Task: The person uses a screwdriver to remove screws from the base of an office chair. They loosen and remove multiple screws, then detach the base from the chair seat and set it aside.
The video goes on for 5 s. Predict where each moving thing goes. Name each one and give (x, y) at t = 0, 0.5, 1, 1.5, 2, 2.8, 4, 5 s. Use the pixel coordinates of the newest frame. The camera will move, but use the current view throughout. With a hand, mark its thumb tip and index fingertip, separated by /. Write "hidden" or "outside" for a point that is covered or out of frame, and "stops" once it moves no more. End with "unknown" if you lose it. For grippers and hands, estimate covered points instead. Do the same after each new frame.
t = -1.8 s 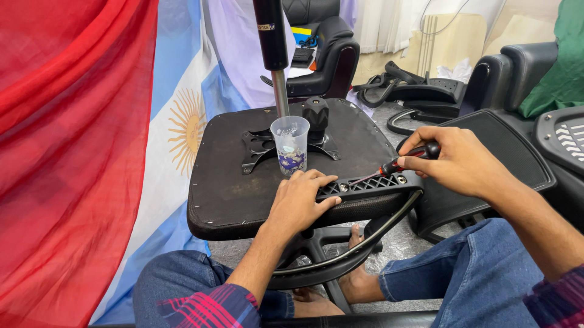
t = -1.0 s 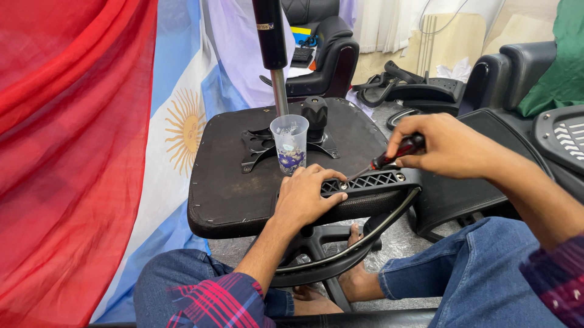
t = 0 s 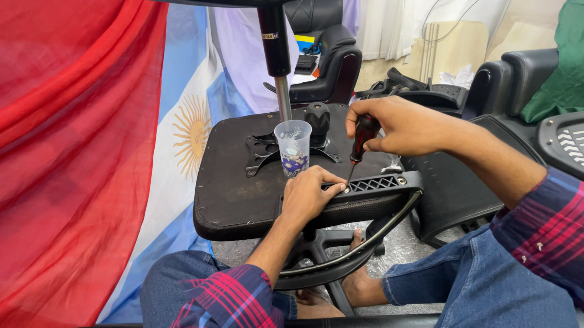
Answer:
left hand: (344, 188)/(343, 183) (342, 188)/(342, 185) (354, 184)/(357, 173) (358, 179)/(352, 175) (358, 174)/(351, 169) (354, 169)/(352, 161) (349, 174)/(347, 165) (350, 174)/(352, 169)
right hand: (366, 149)/(355, 133) (355, 151)/(345, 132) (361, 153)/(354, 136) (357, 147)/(348, 129) (352, 138)/(357, 121) (348, 140)/(333, 120) (345, 135)/(342, 119) (346, 135)/(338, 113)

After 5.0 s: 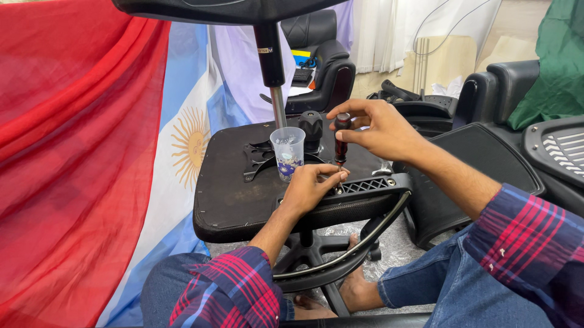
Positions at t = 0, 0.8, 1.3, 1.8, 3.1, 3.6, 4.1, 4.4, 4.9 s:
left hand: (343, 176)/(345, 171) (342, 174)/(340, 171) (343, 177)/(346, 171) (343, 178)/(339, 177) (342, 174)/(344, 170) (344, 178)/(338, 174) (343, 173)/(333, 174) (343, 173)/(340, 165) (343, 171)/(340, 169)
right hand: (338, 138)/(330, 118) (339, 131)/(327, 113) (345, 131)/(335, 114) (347, 127)/(339, 109) (330, 129)/(346, 123) (334, 140)/(348, 120) (335, 153)/(340, 134) (336, 159)/(338, 140) (336, 156)/(339, 143)

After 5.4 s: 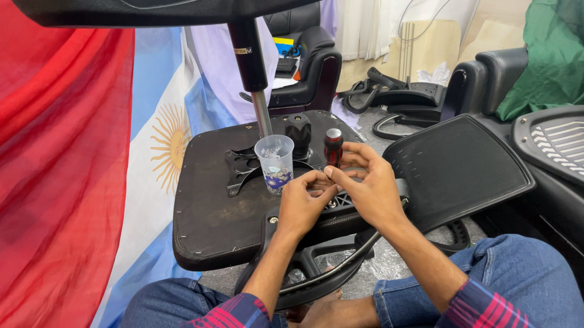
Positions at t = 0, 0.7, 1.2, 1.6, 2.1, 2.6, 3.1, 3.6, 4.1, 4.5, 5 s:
red and black screwdriver: (333, 164) (345, 167) (349, 165) (339, 159) (336, 163) (338, 165) (334, 163) (338, 165) (329, 168) (332, 169) (340, 166)
left hand: (339, 186)/(334, 182) (340, 188)/(335, 181) (342, 190)/(334, 184) (341, 185)/(334, 179) (331, 179)/(331, 145) (348, 158)/(329, 142) (354, 161)/(337, 140) (357, 166)/(346, 146) (356, 164)/(343, 146) (359, 160)/(345, 142) (363, 158)/(357, 133)
right hand: (331, 171)/(336, 149) (332, 171)/(337, 155) (337, 170)/(342, 152) (335, 165)/(341, 146) (335, 166)/(333, 152) (331, 173)/(331, 161) (335, 177)/(335, 167) (339, 181)/(337, 163) (333, 180)/(334, 163) (333, 178)/(336, 165) (335, 174)/(338, 160)

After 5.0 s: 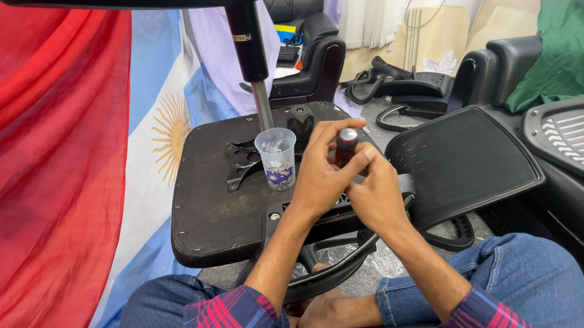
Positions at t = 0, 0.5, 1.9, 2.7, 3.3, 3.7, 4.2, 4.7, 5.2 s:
red and black screwdriver: (343, 161) (344, 158) (349, 156) (343, 157) (350, 155) (347, 153) (355, 151) (354, 152) (367, 153)
left hand: (368, 154)/(362, 127) (365, 147)/(366, 129) (368, 148)/(363, 120) (362, 143)/(361, 117) (359, 143)/(356, 114) (363, 145)/(360, 115) (362, 152)/(354, 122) (302, 219)/(293, 186) (337, 208)/(336, 192)
right hand: (338, 170)/(341, 155) (344, 167)/(342, 152) (341, 159)/(348, 140) (342, 160)/(349, 139) (342, 156)/(342, 136) (343, 156)/(340, 140) (343, 152)/(342, 138) (354, 154)/(358, 131) (369, 152)/(375, 132)

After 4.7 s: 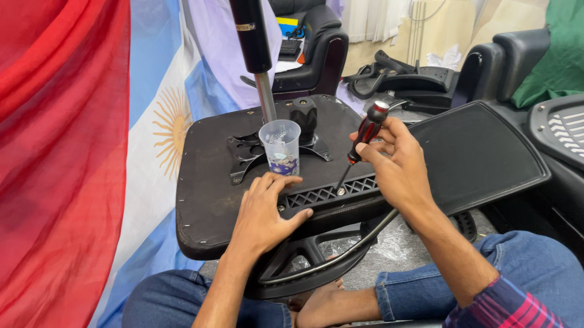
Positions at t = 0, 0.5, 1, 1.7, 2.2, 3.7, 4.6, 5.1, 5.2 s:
red and black screwdriver: (360, 146) (374, 148) (372, 148) (375, 145) (397, 141) (365, 160) (311, 166) (284, 165) (288, 165)
left hand: (307, 214)/(298, 180) (342, 203)/(341, 187) (345, 203)/(340, 188) (344, 192)/(341, 185) (348, 190)/(339, 186) (281, 175)/(272, 171) (308, 236)/(289, 190) (311, 232)/(290, 192) (311, 232)/(290, 192)
right hand: (360, 148)/(365, 125) (376, 146)/(382, 126) (376, 148)/(381, 126) (377, 145)/(383, 122) (409, 133)/(415, 125) (376, 149)/(378, 143) (311, 162)/(314, 144) (284, 170)/(276, 149) (285, 166)/(276, 142)

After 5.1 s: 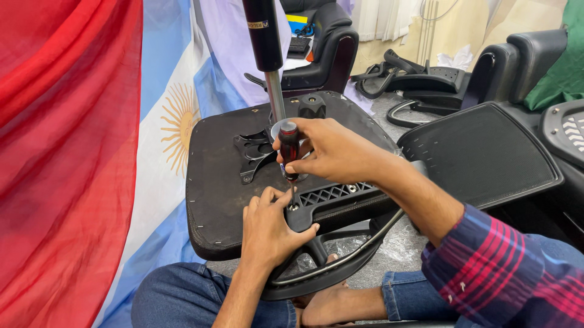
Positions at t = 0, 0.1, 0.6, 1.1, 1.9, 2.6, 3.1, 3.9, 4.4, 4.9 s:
red and black screwdriver: (290, 162) (294, 162) (292, 163) (296, 163) (292, 165) (289, 163) (289, 164) (297, 164) (296, 164) (302, 164)
left hand: (315, 230)/(294, 189) (315, 230)/(294, 189) (315, 229)/(294, 189) (288, 188)/(289, 167) (308, 172)/(290, 159) (303, 169)/(294, 151) (303, 172)/(294, 153) (304, 176)/(295, 157) (306, 178)/(294, 163) (305, 251)/(286, 189)
right hand: (290, 166)/(282, 145) (291, 163)/(282, 139) (276, 153)/(283, 140) (299, 158)/(283, 144) (278, 157)/(285, 129) (283, 151)/(285, 120) (283, 153)/(284, 123) (284, 154)/(279, 134) (289, 160)/(272, 129) (303, 163)/(287, 139)

